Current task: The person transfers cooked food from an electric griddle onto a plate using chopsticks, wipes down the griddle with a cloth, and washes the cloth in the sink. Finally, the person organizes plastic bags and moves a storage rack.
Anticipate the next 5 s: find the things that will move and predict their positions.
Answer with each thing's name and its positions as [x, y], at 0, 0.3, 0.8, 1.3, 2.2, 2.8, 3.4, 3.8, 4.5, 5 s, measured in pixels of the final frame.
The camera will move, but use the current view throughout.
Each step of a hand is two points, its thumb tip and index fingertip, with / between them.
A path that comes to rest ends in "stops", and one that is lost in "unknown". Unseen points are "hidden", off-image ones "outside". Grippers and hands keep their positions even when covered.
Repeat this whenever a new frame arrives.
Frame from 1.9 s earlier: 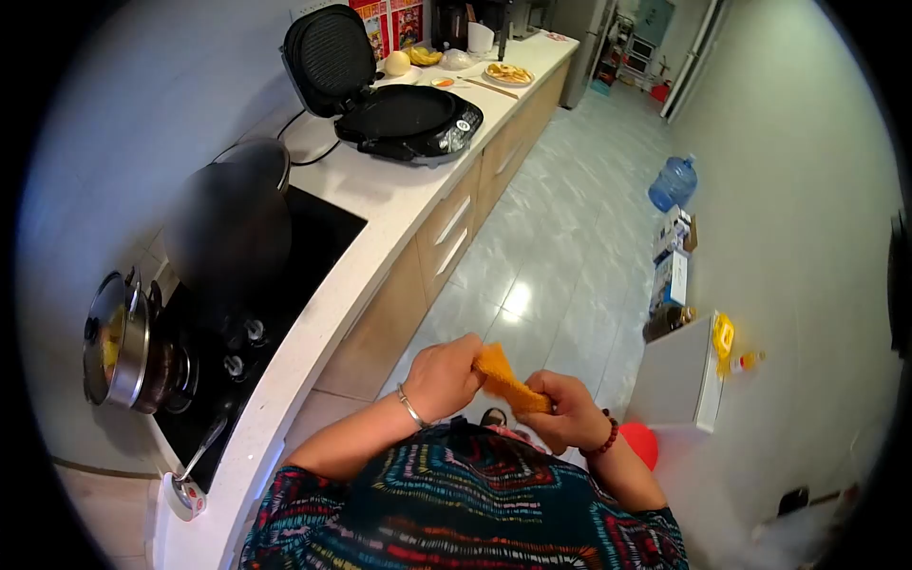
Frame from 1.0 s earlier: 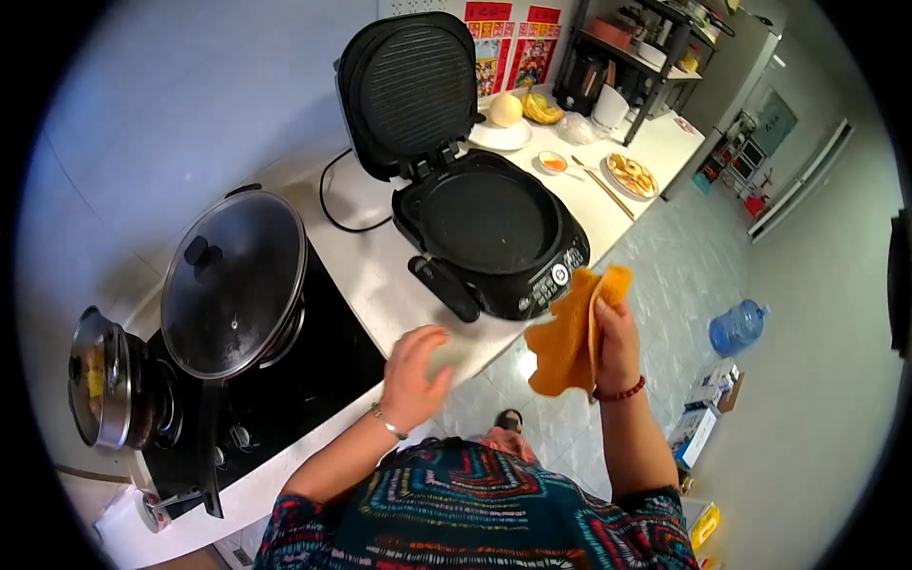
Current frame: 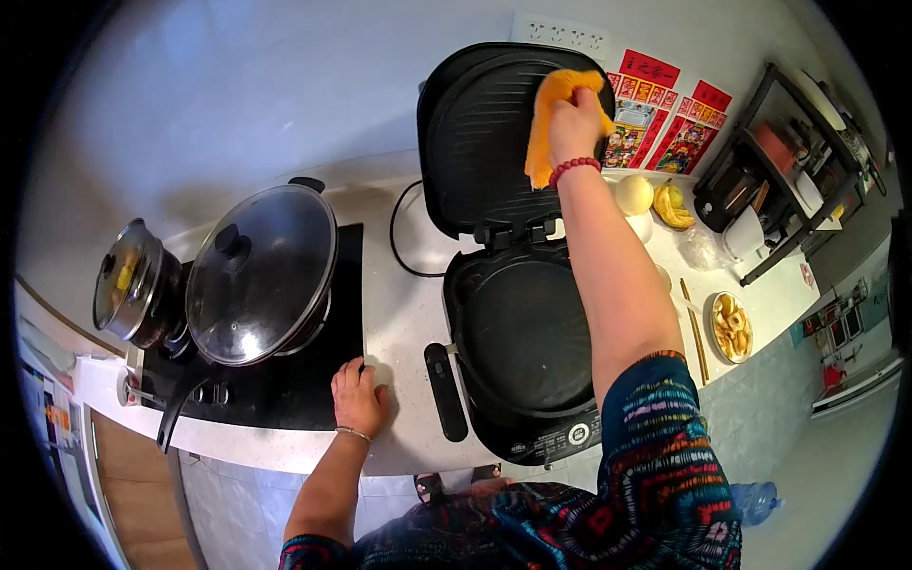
orange cleaning cloth: [559, 114] [502, 126] [561, 189] [569, 131] [631, 277] [542, 277] [517, 367] [516, 317] [571, 287] [537, 382]
right hand: [560, 101]/[561, 88] [477, 145]/[467, 132] [573, 175]/[571, 164] [584, 111]/[591, 100] [663, 240]/[658, 225] [528, 272]/[531, 269] [528, 375]/[516, 371] [525, 300]/[513, 284] [588, 301]/[573, 290] [537, 400]/[529, 366]

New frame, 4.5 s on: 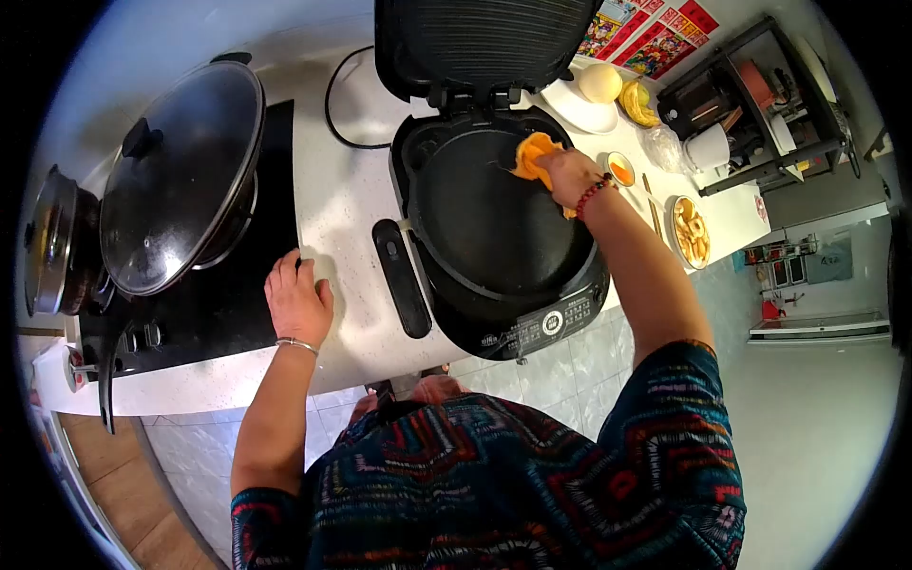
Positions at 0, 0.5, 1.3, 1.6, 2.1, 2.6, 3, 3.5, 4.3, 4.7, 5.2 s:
orange cleaning cloth: [539, 161] [509, 262] [450, 242] [437, 238] [519, 180] [445, 186] [504, 282] [496, 148] [436, 273] [333, 404] [190, 536]
left hand: [320, 284]/[309, 261] [320, 284]/[309, 263] [321, 283]/[310, 261] [321, 283]/[310, 260] [323, 283]/[313, 261] [325, 282]/[316, 260] [322, 282]/[314, 259] [323, 283]/[313, 260] [313, 291]/[303, 271] [291, 457]/[273, 452] outside
right hand: [558, 177]/[541, 164] [510, 284]/[499, 244] [469, 254]/[438, 216] [457, 237]/[436, 221] [528, 174]/[532, 153] [462, 171]/[459, 157] [513, 278]/[503, 274] [504, 139]/[503, 135] [458, 259]/[442, 249] [345, 403]/[307, 367] [183, 527]/[170, 507]

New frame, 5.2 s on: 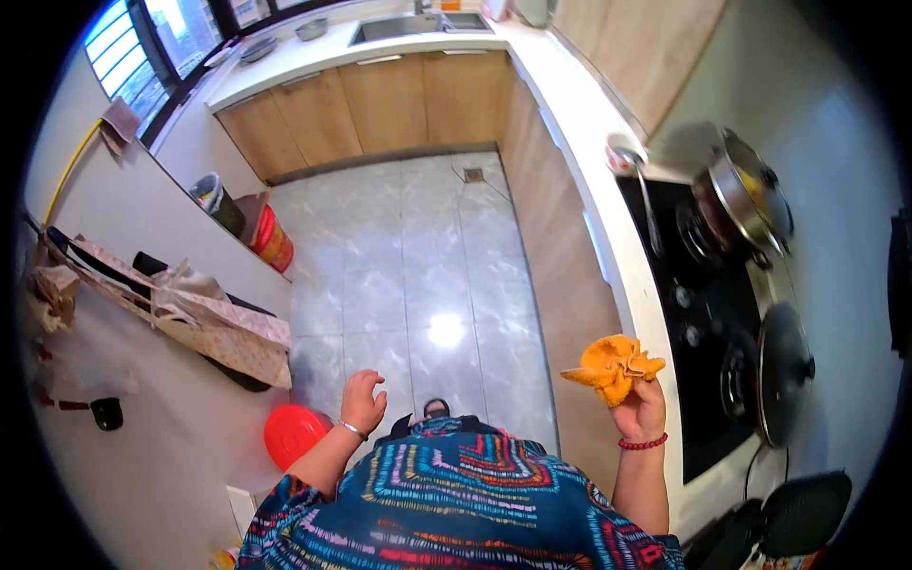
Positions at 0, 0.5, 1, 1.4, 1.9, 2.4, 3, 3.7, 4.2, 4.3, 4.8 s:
orange cleaning cloth: [614, 368] [545, 149] [441, 35] [423, 10] [392, 25] [392, 48] [397, 56] [388, 51] [394, 63] [392, 58] [395, 53]
left hand: [383, 393]/[380, 380] [376, 234]/[374, 225] [309, 311]/[307, 315] [316, 97]/[315, 97] [357, 30]/[356, 27] [377, 36]/[375, 39] [381, 50]/[381, 53] [386, 43]/[391, 43] [381, 52]/[379, 59] [383, 55]/[385, 60] [389, 47]/[389, 51]
right hand: [639, 375]/[633, 346] [566, 152]/[558, 144] [459, 33]/[450, 33] [438, 11]/[434, 9] [414, 18]/[411, 15] [404, 42]/[404, 43] [403, 48]/[407, 51] [386, 38]/[389, 41] [406, 62]/[404, 63] [393, 51]/[391, 51] [403, 42]/[404, 44]

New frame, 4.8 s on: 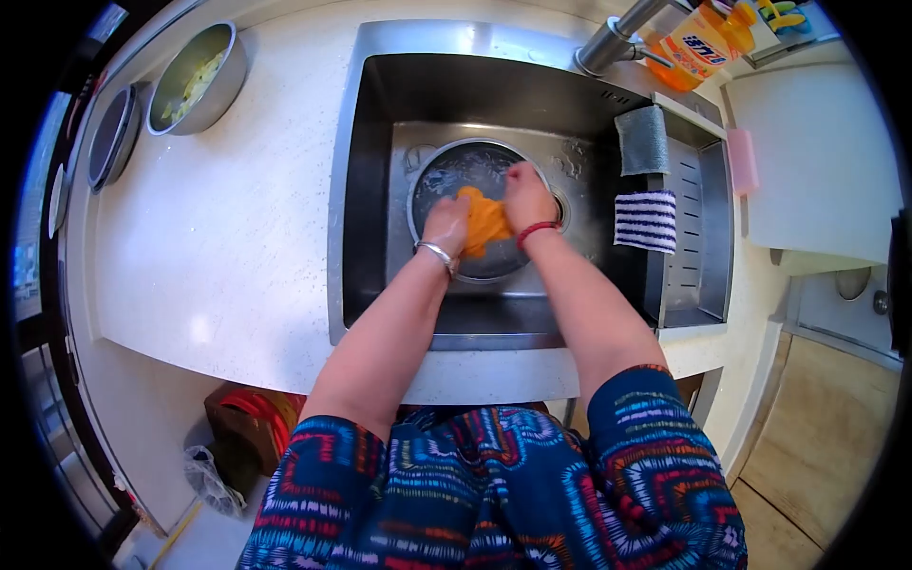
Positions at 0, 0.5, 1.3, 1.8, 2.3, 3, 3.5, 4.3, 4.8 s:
orange cleaning cloth: [483, 219] [439, 197] [475, 209] [485, 202] [479, 209] [473, 206] [469, 204] [448, 222] [449, 240]
left hand: [466, 199]/[466, 206] [407, 205]/[424, 207] [456, 187]/[438, 190] [467, 181]/[466, 168] [438, 187]/[432, 189] [444, 197]/[443, 201] [439, 178]/[426, 185] [435, 196]/[451, 196] [439, 184]/[455, 195]
right hand: [513, 178]/[516, 174] [410, 232]/[428, 233] [494, 196]/[489, 193] [492, 194]/[477, 203] [485, 199]/[490, 205] [434, 191]/[437, 191] [469, 205]/[473, 204] [445, 182]/[448, 189] [443, 211]/[451, 212]

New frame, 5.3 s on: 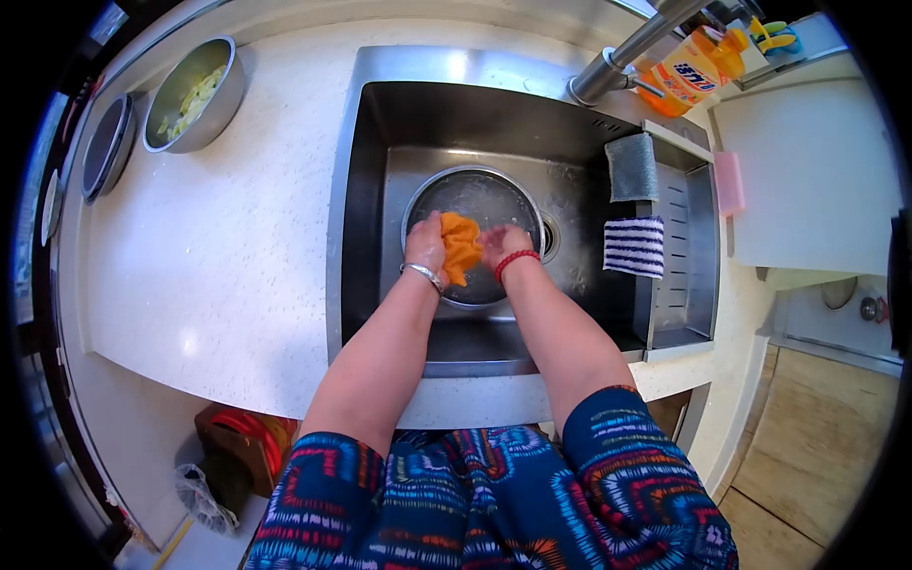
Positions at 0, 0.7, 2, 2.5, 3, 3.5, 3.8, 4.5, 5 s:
orange cleaning cloth: [459, 247] [458, 244] [472, 243] [471, 242] [475, 242] [477, 244] [473, 242] [467, 235] [468, 275]
left hand: [434, 211]/[446, 214] [430, 208]/[444, 213] [449, 205]/[460, 213] [446, 204]/[457, 210] [453, 205]/[463, 211] [454, 204]/[464, 211] [446, 203]/[458, 208] [445, 212]/[433, 214] [459, 217]/[473, 219]
right hand: [512, 213]/[500, 213] [526, 187]/[514, 183] [518, 162]/[520, 154] [509, 183]/[501, 185] [542, 177]/[540, 185] [531, 178]/[527, 163] [543, 204]/[541, 202] [482, 224]/[487, 219] [452, 210]/[455, 217]

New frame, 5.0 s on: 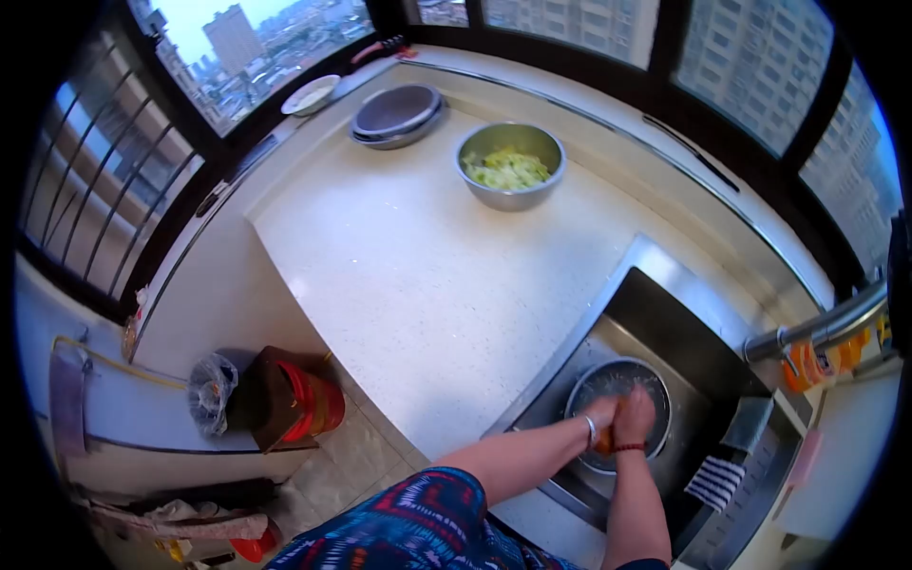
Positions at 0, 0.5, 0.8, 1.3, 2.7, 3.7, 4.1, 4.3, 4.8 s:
orange cleaning cloth: [604, 439] [622, 401] [618, 397] [628, 411] [652, 412] [640, 435] [636, 443] hidden hidden
left hand: [624, 395]/[631, 403] [613, 378]/[613, 388] [622, 383]/[634, 392] [638, 405]/[624, 403] [645, 390]/[657, 421] [622, 458]/[617, 456] [633, 452]/[626, 440] [635, 463]/[634, 460] [624, 462]/[620, 456]
right hand: [630, 390]/[626, 395] [626, 400]/[626, 401] [624, 382]/[623, 390] [635, 413]/[641, 414] [672, 405]/[683, 398] [610, 454]/[611, 438] [634, 460]/[647, 428] [642, 459]/[648, 432] [625, 457]/[628, 455]

